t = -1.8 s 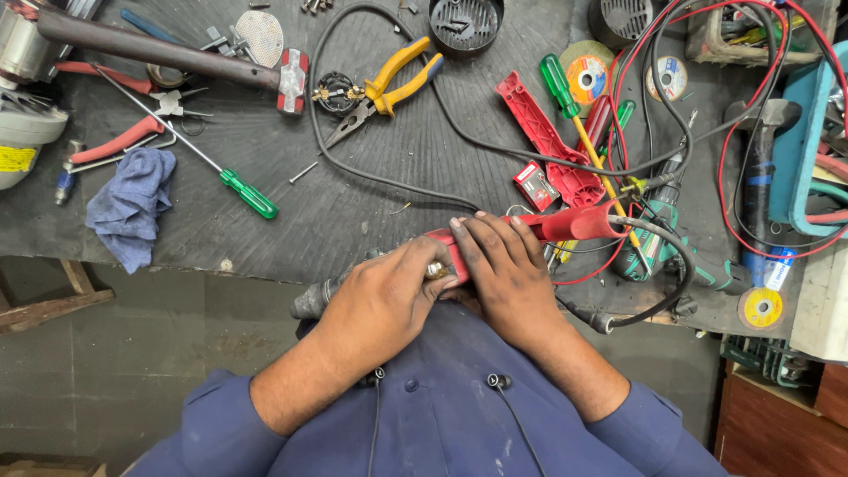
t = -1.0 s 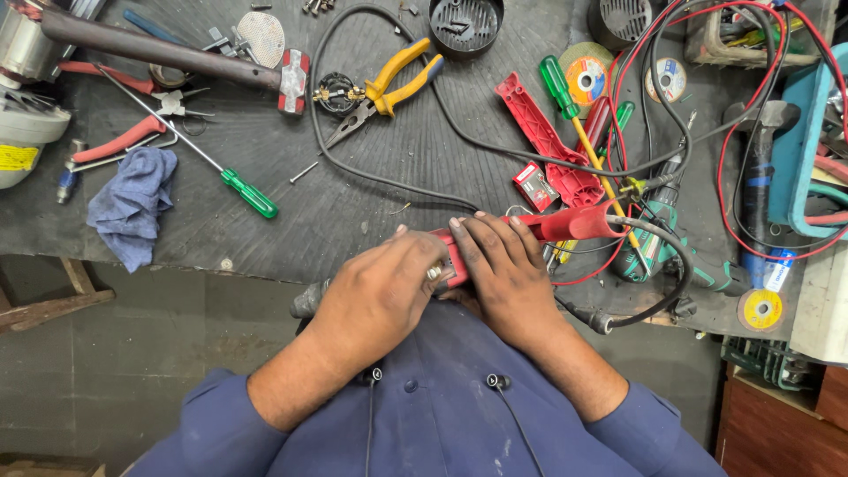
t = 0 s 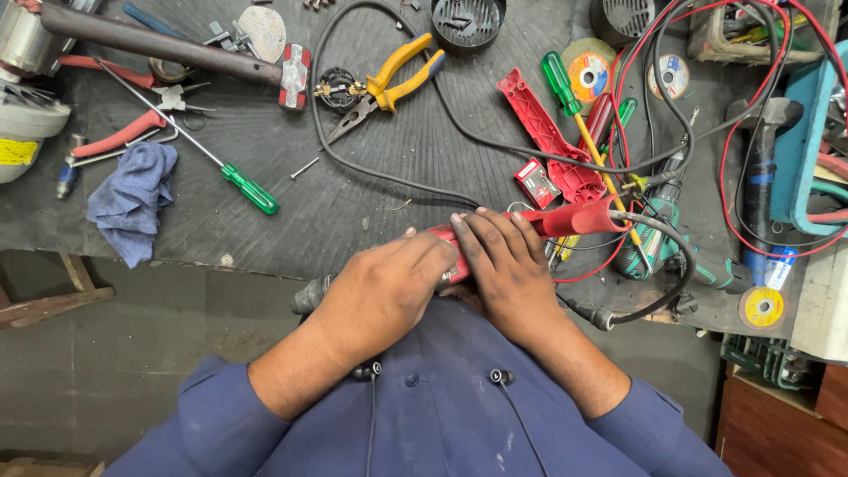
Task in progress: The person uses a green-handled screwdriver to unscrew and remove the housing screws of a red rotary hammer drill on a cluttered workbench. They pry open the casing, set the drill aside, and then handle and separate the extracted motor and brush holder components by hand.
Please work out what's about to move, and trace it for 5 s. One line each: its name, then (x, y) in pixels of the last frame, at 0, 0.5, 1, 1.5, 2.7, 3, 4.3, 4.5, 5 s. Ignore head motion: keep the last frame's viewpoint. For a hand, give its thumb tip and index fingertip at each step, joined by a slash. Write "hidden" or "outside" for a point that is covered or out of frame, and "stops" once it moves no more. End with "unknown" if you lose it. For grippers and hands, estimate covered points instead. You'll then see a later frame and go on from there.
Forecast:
red and grey rotary hammer drill: (454, 258) (454, 258) (457, 259) (451, 256) (463, 254) (468, 251) stops
yellow tester screwdriver: (445, 276) (433, 264) (436, 265) (410, 249) (439, 260) (447, 263) (449, 266) (459, 259) (446, 253)
yellow tester screwdriver: (568, 246) (568, 246) (568, 246) (568, 246) (589, 257) (594, 259) (465, 297) stops
left hand: (436, 277)/(449, 253) (441, 280)/(437, 247) (448, 282)/(437, 250) (433, 266)/(418, 240) (457, 279)/(447, 242) (461, 282)/(448, 242) (451, 279)/(450, 243) (456, 278)/(457, 239) (463, 270)/(447, 247)
right hand: (447, 287)/(459, 216) (446, 289)/(459, 218) (450, 287)/(460, 219) (451, 292)/(443, 251) (574, 242)/(607, 233) (589, 259)/(620, 243) (492, 302)/(484, 299) (497, 303)/(487, 296) (485, 313)/(481, 309)

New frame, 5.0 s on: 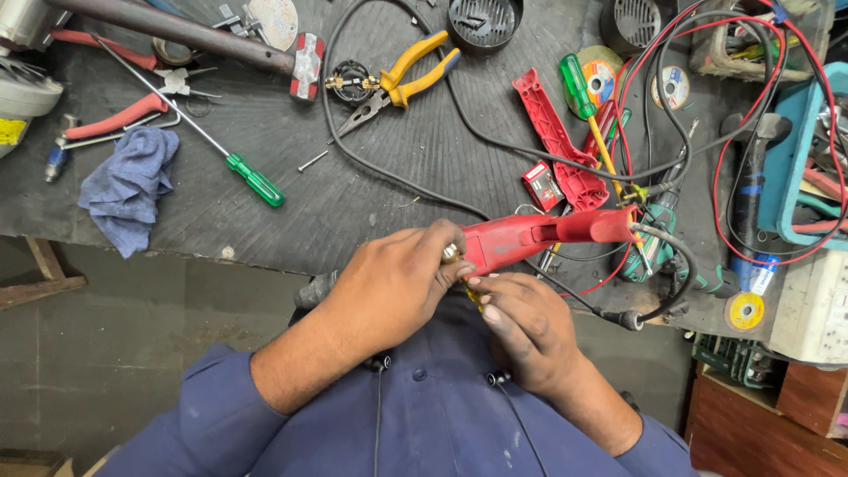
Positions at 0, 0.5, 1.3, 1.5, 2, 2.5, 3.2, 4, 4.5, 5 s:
red and grey rotary hammer drill: (473, 246) (475, 247) (471, 248) (462, 252) (441, 227) (434, 213) (426, 205) (445, 246) (463, 245) (482, 283)
yellow tester screwdriver: (450, 252) (459, 270) (449, 266) (428, 237) (398, 170) (393, 239) (432, 261) (330, 117) stops
yellow tester screwdriver: (476, 297) (481, 300) (591, 314) hidden hidden hidden hidden hidden (422, 172) (422, 172)
left hand: (467, 270)/(452, 246) (454, 282)/(459, 247) (465, 277)/(450, 249) (451, 243)/(434, 226) (413, 158)/(396, 154) (412, 246)/(391, 213) (428, 253)/(434, 230) (383, 246)/(373, 189) (408, 293)/(409, 207) (390, 323)/(425, 255)
right hand: (486, 312)/(487, 308) (491, 304)/(491, 298) (567, 302)/(579, 277) (467, 303)/(482, 239) (452, 274)/(447, 188) (440, 255)/(444, 163) (440, 249)/(441, 163) (457, 286)/(477, 230) (489, 259)/(521, 228) (507, 301)/(501, 287)

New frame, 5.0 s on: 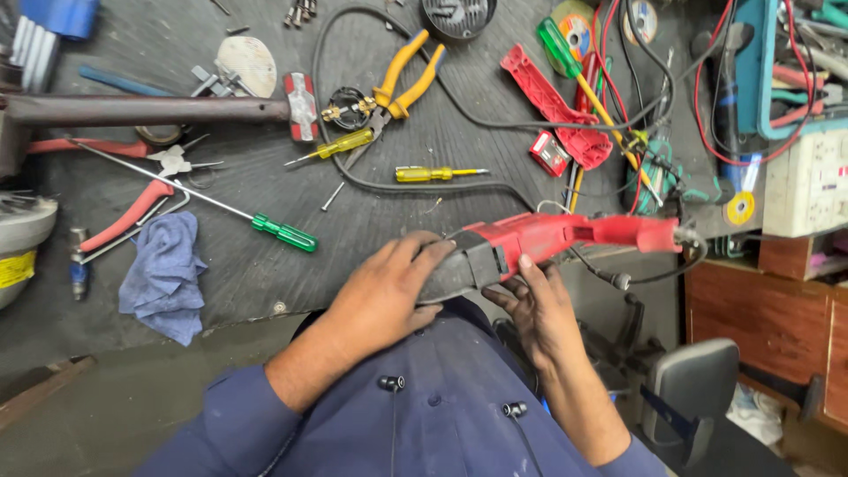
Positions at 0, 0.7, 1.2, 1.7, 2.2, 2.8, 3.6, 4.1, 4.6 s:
red and grey rotary hammer drill: (504, 252) (490, 247) (533, 251) (527, 239) (474, 227) (461, 211) (461, 216) (463, 214) (459, 226)
green-handled screwdriver with steel shaft: (254, 220) (254, 220) (254, 220) (254, 220) (254, 220) (254, 220) (254, 220) (254, 220) (228, 355)
long silver screw: (333, 195) (342, 187) (369, 243) (479, 342) (433, 263) (432, 245) (433, 244) (436, 236) hidden
left hand: (433, 314)/(449, 245) (347, 215)/(333, 207) (373, 253)/(363, 241) (450, 345)/(444, 320) (426, 270)/(418, 260) (421, 247)/(411, 244) (427, 253)/(417, 250) (271, 248)/(289, 197) (183, 370)/(72, 420)
right hand: (529, 260)/(517, 247) (479, 299)/(493, 220) (521, 285)/(532, 216) (502, 273)/(511, 207) (464, 265)/(462, 191) (450, 250)/(452, 182) (456, 253)/(450, 183) (442, 258)/(451, 179) (437, 254)/(440, 201)

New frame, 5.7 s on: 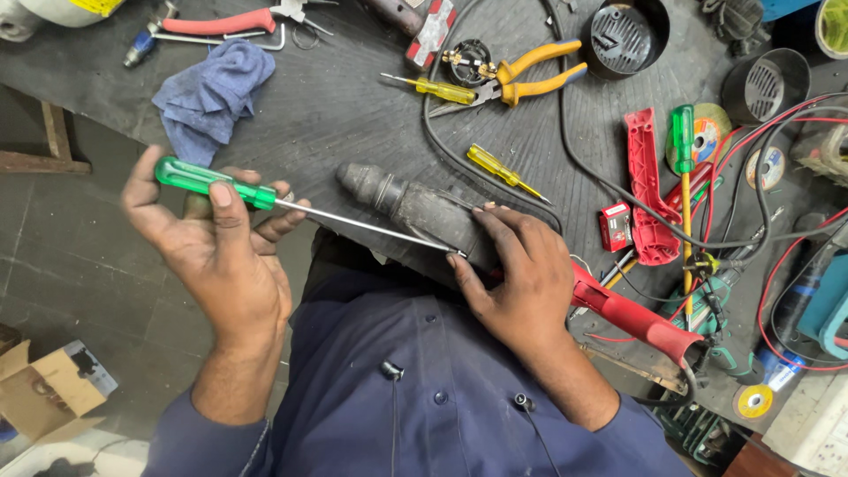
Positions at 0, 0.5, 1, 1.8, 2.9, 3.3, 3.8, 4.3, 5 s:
green-handled screwdriver with steel shaft: (276, 200) (295, 164) (301, 164) stops
left hand: (222, 182)/(165, 161) (209, 117)/(211, 119) (196, 116)/(219, 98) (198, 132)/(207, 89) (194, 130)/(218, 92) (218, 119)/(216, 95) (214, 130)/(224, 94) (221, 121)/(222, 85) (215, 129)/(216, 82)
right hand: (455, 259)/(480, 213) (454, 257)/(477, 209) (488, 234)/(507, 196) (459, 263)/(489, 203) (459, 256)/(486, 199) stops

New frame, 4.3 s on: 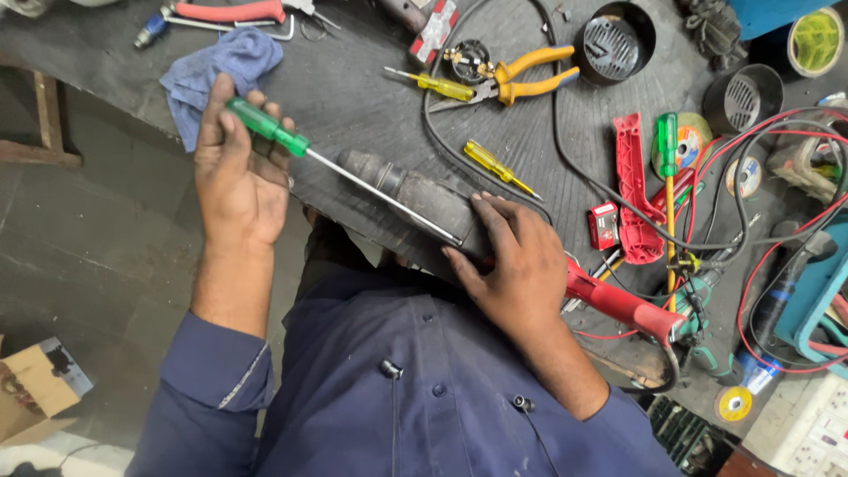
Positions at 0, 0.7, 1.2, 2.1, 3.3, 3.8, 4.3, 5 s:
red and grey rotary hammer drill: (480, 236) (479, 236) (479, 236) (479, 235) (479, 235) (483, 241) (488, 243) (476, 253)
green-handled screwdriver with steel shaft: (309, 151) (305, 153) (304, 162) (306, 157) (314, 167) (313, 175) (329, 177) (297, 209)
left hand: (224, 108)/(227, 76) (218, 115)/(222, 71) (222, 101)/(230, 79) (209, 121)/(215, 81) (226, 136)/(219, 106) (211, 91)/(228, 128) (250, 123)/(259, 134) (271, 180)/(259, 233)
right hand: (450, 253)/(478, 197) (450, 251)/(478, 197) (451, 253)/(477, 198) (453, 252)/(480, 197) (454, 255)/(481, 200) (457, 258)/(484, 205) (462, 267)/(491, 211) (439, 270)/(471, 216)

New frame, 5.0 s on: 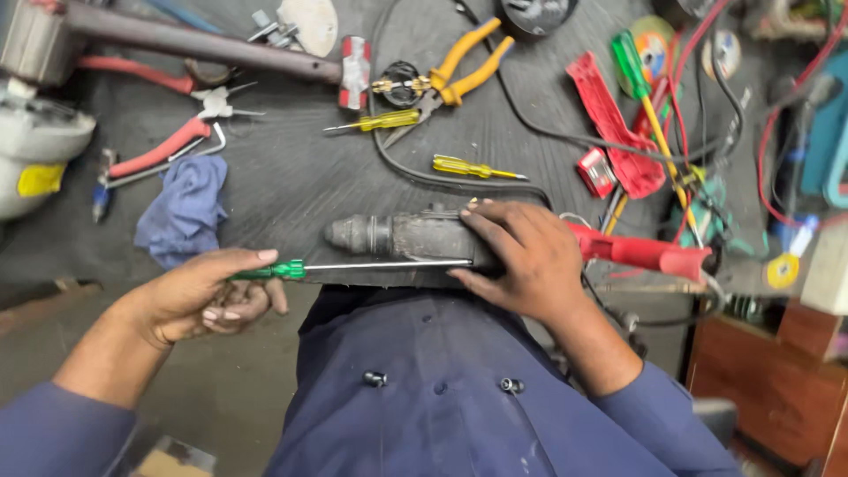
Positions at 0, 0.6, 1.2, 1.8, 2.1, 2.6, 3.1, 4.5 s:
red and grey rotary hammer drill: (485, 242) (483, 241) (495, 209) (475, 187) (474, 177) (489, 247) (501, 274) (509, 237)
green-handled screwdriver with steel shaft: (306, 268) (309, 276) (317, 200) (306, 169) (305, 161) (258, 262) (344, 265) (192, 209)
left hand: (272, 255)/(286, 305) (299, 265)/(298, 310) (321, 219)/(302, 204) (297, 171)/(292, 165) (309, 125)/(292, 140) (276, 251)/(266, 240) (342, 279)/(341, 238) (229, 203)/(219, 176)
right hand: (458, 270)/(466, 213) (443, 274)/(472, 202) (444, 236)/(482, 170) (425, 224)/(471, 164) (425, 217)/(472, 157) (467, 285)/(477, 215) (484, 319)/(496, 231) (490, 276)/(495, 202)

